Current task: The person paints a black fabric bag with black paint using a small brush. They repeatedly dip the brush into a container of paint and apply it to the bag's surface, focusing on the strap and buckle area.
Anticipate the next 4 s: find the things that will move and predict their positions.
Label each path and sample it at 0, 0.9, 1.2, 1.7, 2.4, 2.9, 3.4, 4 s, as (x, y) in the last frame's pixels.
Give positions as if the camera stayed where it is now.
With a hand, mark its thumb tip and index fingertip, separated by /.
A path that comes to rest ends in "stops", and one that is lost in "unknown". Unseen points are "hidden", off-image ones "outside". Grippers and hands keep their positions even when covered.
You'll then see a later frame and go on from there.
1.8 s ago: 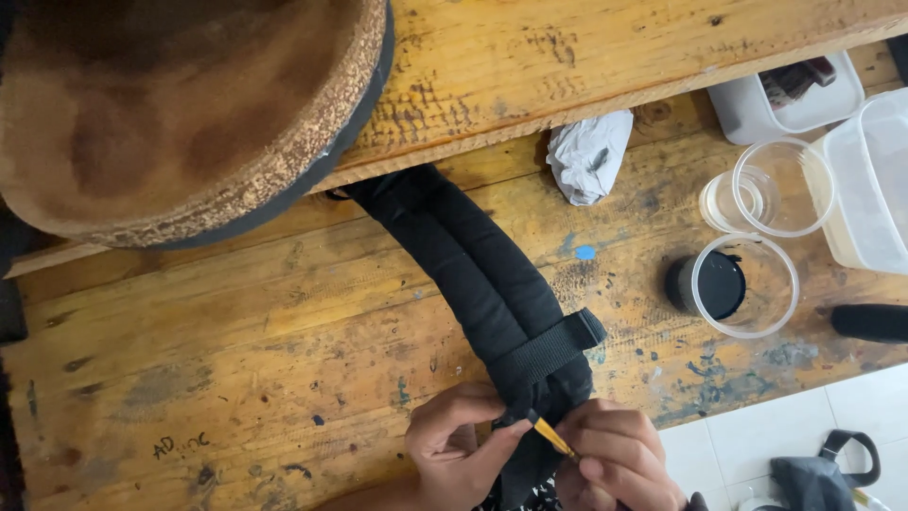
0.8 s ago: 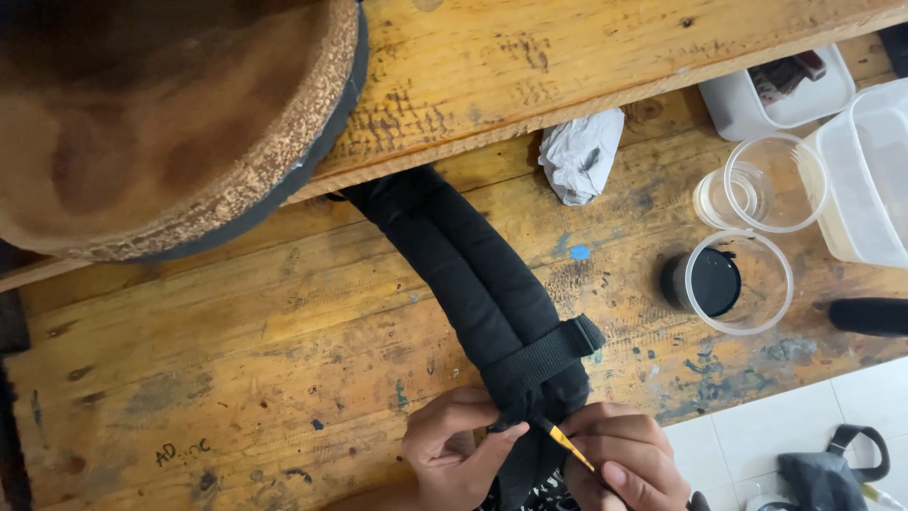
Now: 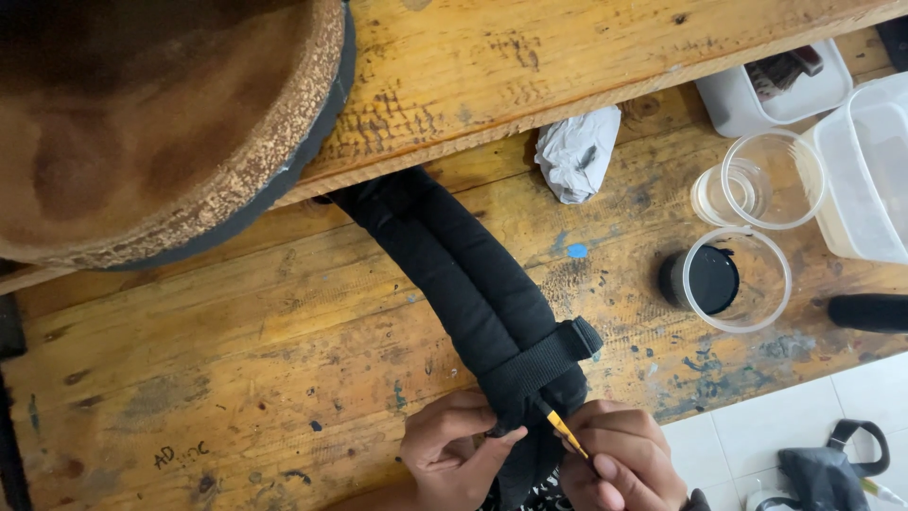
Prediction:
black fabric bag with padded strap: (488, 301) (489, 303) (486, 301) (468, 306) (465, 312) (441, 311) (438, 316) (450, 315)
small paintbrush with gold ferrule: (576, 446) (584, 444) (588, 451) (574, 439) (710, 413) (841, 335) (826, 320) (830, 325)
left hand: (524, 424)/(505, 423) (522, 427)/(505, 424) (520, 424)/(500, 423) (523, 425)/(499, 430) (520, 428)/(496, 436) (490, 427)/(472, 415) (488, 432)/(467, 417) (497, 432)/(483, 417)
right hand: (608, 478)/(604, 456) (634, 477)/(612, 451) (636, 484)/(613, 460) (604, 486)/(593, 452) (798, 488)/(750, 468) (779, 284)/(778, 299) (768, 278)/(769, 292) (778, 277)/(779, 295)

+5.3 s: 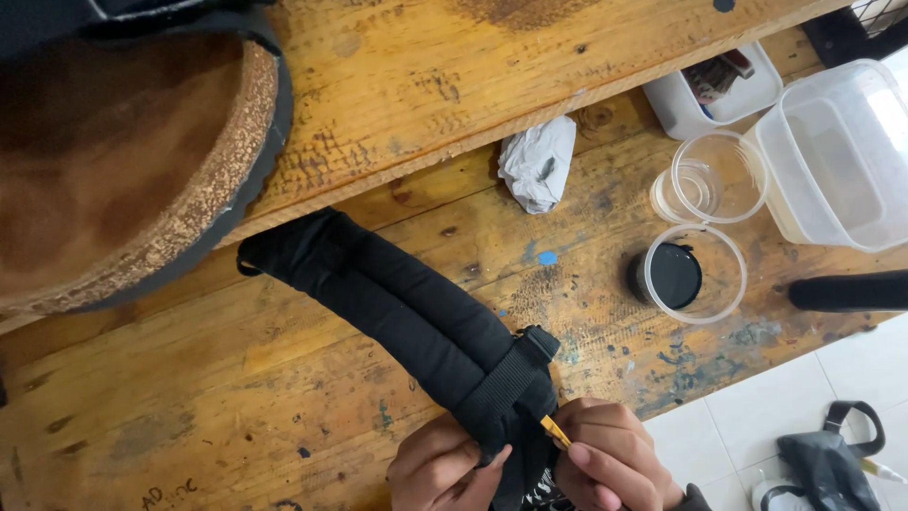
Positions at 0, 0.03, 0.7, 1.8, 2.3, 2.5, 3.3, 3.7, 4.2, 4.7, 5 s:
black fabric bag with padded strap: (433, 324) (433, 324) (434, 325) (429, 327) (435, 323) (432, 325) (457, 343) stops
small paintbrush with gold ferrule: (565, 440) (565, 441) (570, 447) (548, 448) (572, 446) (563, 438) (792, 327) (771, 311) (757, 305) (806, 342) (669, 436)
left hand: (508, 444)/(496, 446) (507, 445)/(496, 445) (507, 445)/(498, 449) (507, 438)/(502, 448) (510, 445)/(499, 440) (505, 447)/(494, 437) (487, 439)/(478, 440) (488, 432)/(463, 430) (492, 433)/(466, 426) (494, 435)/(472, 437) (494, 441)/(474, 443)
right hand: (611, 495)/(583, 451) (609, 493)/(583, 449) (618, 496)/(584, 452) (550, 468)/(554, 448) (589, 485)/(580, 452) (600, 493)/(576, 446) (738, 279)/(736, 295) (715, 273)/(719, 284) (705, 273)/(710, 284) (750, 287)/(749, 297) (669, 442)/(679, 441)

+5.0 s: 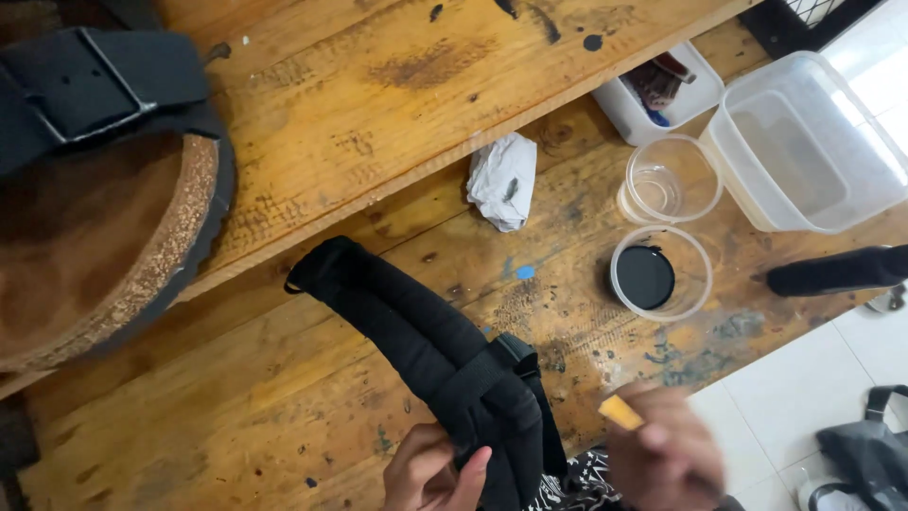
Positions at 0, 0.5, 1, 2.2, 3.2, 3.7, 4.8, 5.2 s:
black fabric bag with padded strap: (445, 355) (443, 346) (426, 345) (413, 350) (337, 373) (332, 364) stops
small paintbrush with gold ferrule: (645, 431) (551, 487) (542, 487) (524, 495) (513, 487) (494, 487) (489, 490) (486, 483)
left hand: (484, 451)/(465, 455) (492, 443)/(471, 459) (477, 449)/(467, 458) (389, 393)/(403, 344) (357, 420)/(338, 308) (372, 406)/(339, 336) (370, 420)/(351, 350) (371, 420)/(348, 345)
right hand: (645, 437)/(656, 435) (558, 504)/(567, 489) (546, 501)/(556, 490) outside/(551, 501) (532, 510)/(530, 495) (515, 510)/(500, 496) outside/(501, 494) (508, 509)/(499, 485)

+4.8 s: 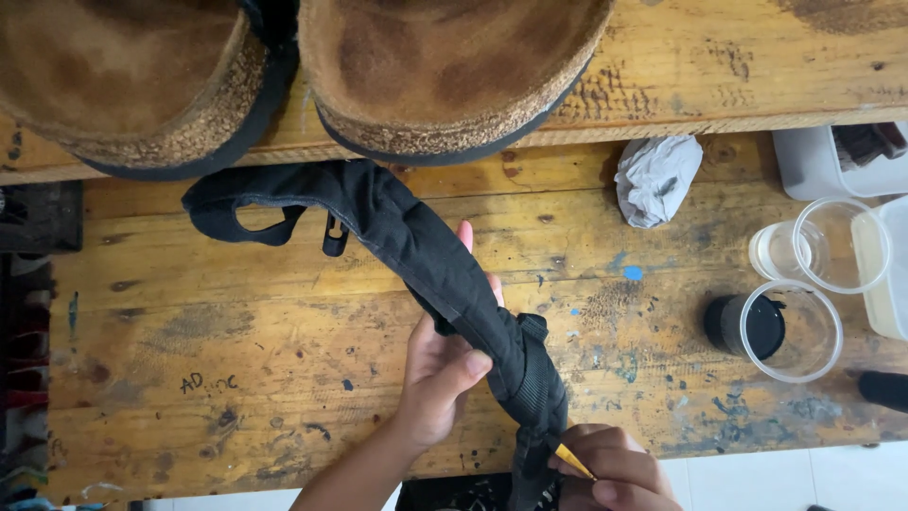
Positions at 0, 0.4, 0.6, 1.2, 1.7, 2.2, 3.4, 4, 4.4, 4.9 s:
black fabric bag with padded strap: (457, 287) (454, 288) (454, 289) (453, 286) (455, 287) (453, 286) (446, 308) (445, 305) (470, 296) (456, 290)
small paintbrush with gold ferrule: (583, 470) (587, 463) (581, 461) (579, 471) (598, 464) (576, 464) outside (878, 377) (726, 443) (587, 472)
left hand: (487, 356)/(480, 278) (486, 356)/(477, 272) (486, 354)/(477, 267) (488, 351)/(468, 266) (490, 351)/(466, 265) (488, 351)/(464, 264) (474, 353)/(434, 235) (473, 356)/(434, 238) (499, 346)/(475, 263) (493, 352)/(467, 257)
right hand: (594, 502)/(602, 479) (606, 497)/(606, 471) (611, 500)/(602, 473) (594, 503)/(592, 485) (627, 499)/(626, 474) (580, 489)/(595, 474) (860, 359)/(865, 363) (825, 336)/(826, 337) (727, 443)/(732, 451) (602, 504)/(601, 473)

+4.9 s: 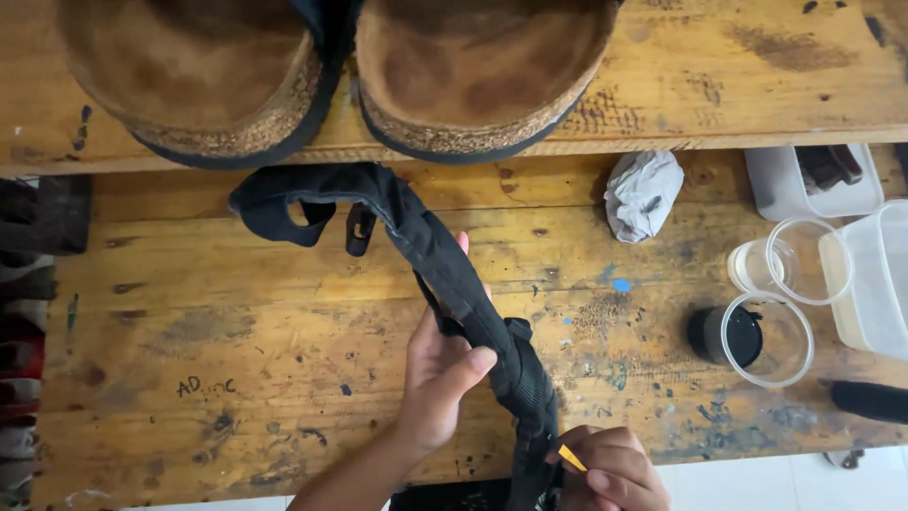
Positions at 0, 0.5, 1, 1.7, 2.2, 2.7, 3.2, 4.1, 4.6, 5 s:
small paintbrush with gold ferrule: (582, 467) (581, 460) (576, 462) (574, 461) (570, 454) (568, 455) (568, 457) (573, 471) stops
left hand: (495, 349)/(470, 261) (495, 348)/(471, 263) (498, 348)/(471, 259) (497, 347)/(473, 261) (496, 345)/(479, 269) (494, 345)/(482, 282) (491, 344)/(488, 309) (492, 345)/(487, 298) (484, 350)/(478, 274) (482, 349)/(478, 270)
right hand: (596, 498)/(596, 467) (602, 484)/(592, 460) (585, 486)/(586, 460) (584, 482)/(584, 465) (585, 474)/(583, 462) (582, 479)/(577, 462) (582, 478)/(576, 466) (587, 498)/(579, 479) (583, 484)/(574, 470) (563, 484)/(585, 474)

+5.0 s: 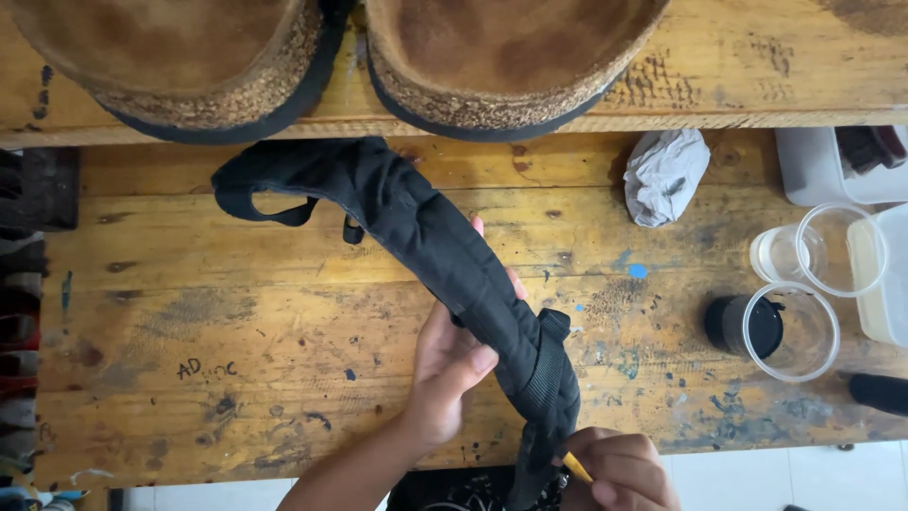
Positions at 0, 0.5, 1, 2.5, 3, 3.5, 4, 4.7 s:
black fabric bag with padded strap: (471, 281) (475, 286) (475, 288) (480, 291) (510, 314) (549, 299) (544, 301) (522, 294)
small paintbrush with gold ferrule: (586, 476) (574, 468) (579, 477) (572, 468) outside (881, 399) (871, 384) (610, 465)
left hand: (494, 345)/(490, 259) (492, 345)/(488, 246) (491, 348)/(492, 248) (488, 340)/(490, 243) (478, 322)/(479, 249) (520, 302)/(540, 245) (510, 302)/(534, 244) (485, 316)/(505, 249)
right hand: (573, 482)/(598, 474) (574, 481)/(588, 465) (566, 479)/(590, 476) (570, 490)/(580, 466) (852, 390)/(865, 412) (849, 357)/(833, 350) (832, 344)/(822, 342) (640, 490)/(648, 474)

